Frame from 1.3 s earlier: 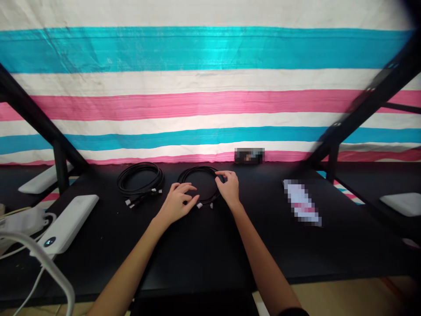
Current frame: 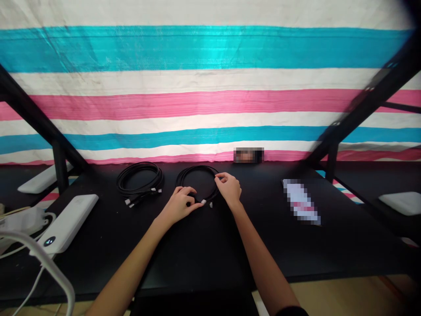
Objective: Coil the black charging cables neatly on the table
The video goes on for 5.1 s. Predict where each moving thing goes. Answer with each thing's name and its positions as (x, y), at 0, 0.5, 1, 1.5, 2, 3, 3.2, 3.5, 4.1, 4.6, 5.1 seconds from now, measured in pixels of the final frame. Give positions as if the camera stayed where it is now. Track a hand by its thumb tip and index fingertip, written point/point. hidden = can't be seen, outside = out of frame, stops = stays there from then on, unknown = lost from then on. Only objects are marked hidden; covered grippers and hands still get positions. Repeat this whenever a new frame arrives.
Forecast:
black charging cable: (197, 184) (198, 184) (199, 177) stops
black charging cable: (140, 179) (140, 179) (140, 179) (138, 178) (137, 175) (138, 177) (132, 175) (136, 179) (133, 176) (112, 164) (199, 186)
left hand: (202, 205)/(193, 210) (200, 204)/(196, 207) (198, 203)/(202, 195) (157, 182)/(155, 181) (152, 176)/(151, 178) (153, 178)/(151, 179) (146, 174)/(143, 174) (154, 181)/(153, 180) (147, 175)/(147, 176) (126, 176)/(121, 171) (208, 208)/(208, 203)
right hand: (217, 179)/(216, 178) (214, 181)/(213, 181) (216, 179)/(214, 176) (217, 178)/(216, 173) (213, 183)/(220, 174) (218, 178)/(224, 168) (218, 178)/(223, 168) (218, 179)/(221, 170) (218, 179)/(220, 171) (219, 175)/(222, 168) (220, 165)/(208, 168)

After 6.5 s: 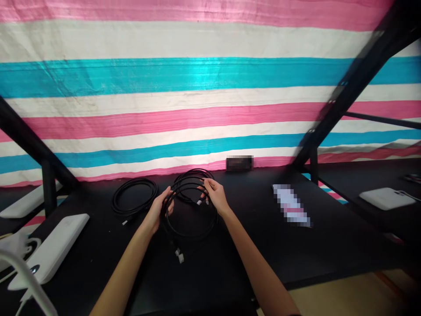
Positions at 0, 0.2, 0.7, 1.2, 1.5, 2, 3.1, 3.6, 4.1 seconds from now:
black charging cable: (189, 211) (189, 211) (190, 212) (190, 212) (190, 213) (190, 212) (187, 209) (186, 208) (188, 202)
right hand: (203, 180)/(200, 181) (202, 181)/(200, 182) (197, 186)/(196, 189) (195, 189)/(194, 188) (193, 191)/(195, 188) (193, 190)/(195, 189) (198, 183)/(196, 193) (200, 181)/(194, 186) (202, 180)/(202, 190)

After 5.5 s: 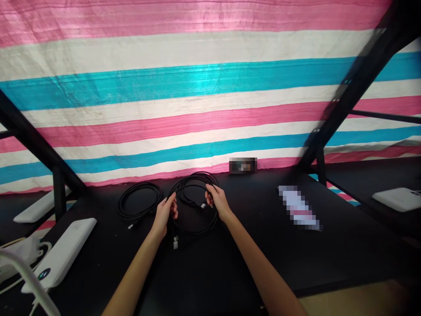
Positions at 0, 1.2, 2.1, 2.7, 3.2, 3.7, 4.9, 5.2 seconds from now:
black charging cable: (193, 205) (193, 205) (188, 202) (186, 201) (184, 196) (185, 198) (189, 202) (184, 202)
left hand: (177, 193)/(176, 202) (177, 194)/(174, 204) (163, 187)/(172, 194) (158, 186)/(164, 192) (138, 186)/(149, 191) (151, 186)/(158, 193) (167, 191)/(164, 192) (164, 189)/(159, 185)
right hand: (206, 184)/(208, 193) (210, 182)/(210, 192) (209, 180)/(200, 184) (206, 182)/(200, 182) (207, 183)/(205, 179) (207, 183)/(201, 179) (206, 186)/(204, 179) (204, 187)/(202, 184)

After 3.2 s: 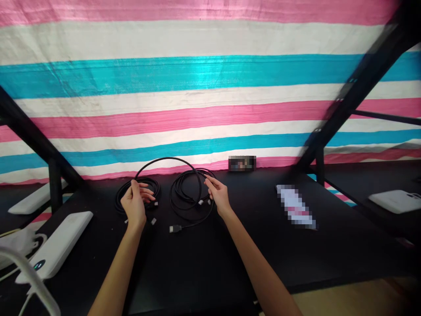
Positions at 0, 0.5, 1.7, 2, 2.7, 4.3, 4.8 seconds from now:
black charging cable: (182, 191) (183, 194) (187, 198) (181, 198) (182, 188) (265, 208) (226, 214)
left hand: (135, 180)/(147, 186) (148, 180)/(156, 188) (165, 186)/(162, 188) (162, 185)/(156, 180) (110, 180)/(119, 185) (123, 179)/(126, 196) (160, 185)/(164, 190)
right hand: (205, 180)/(204, 175) (206, 180)/(200, 175) (205, 182)/(202, 176) (202, 183)/(201, 180) (222, 173)/(221, 173) unknown

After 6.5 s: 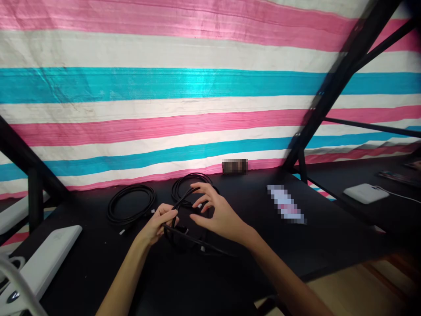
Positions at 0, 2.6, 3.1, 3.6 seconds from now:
black charging cable: (191, 228) (242, 221) outside outside
left hand: (178, 211)/(163, 227) (182, 227)/(186, 246) (192, 257)/(194, 263) unknown
right hand: (194, 218)/(190, 190) (255, 207)/(267, 204) unknown

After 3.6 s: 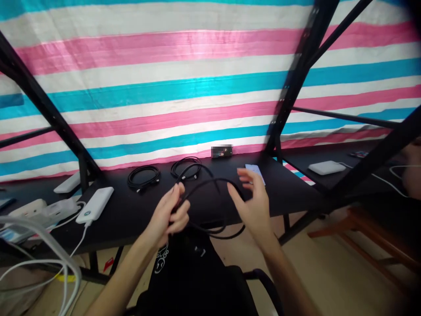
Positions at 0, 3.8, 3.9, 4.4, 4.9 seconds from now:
black charging cable: (212, 206) (189, 184) (182, 186) (171, 212) (171, 202)
left hand: (180, 186)/(185, 195) (92, 207)/(93, 210) (107, 208)/(104, 213) (141, 201)/(145, 192) (138, 215)/(133, 203)
right hand: (231, 184)/(235, 170) (243, 205)/(240, 191) (236, 204)/(230, 191) (183, 197)/(173, 198) (186, 195)/(183, 187)

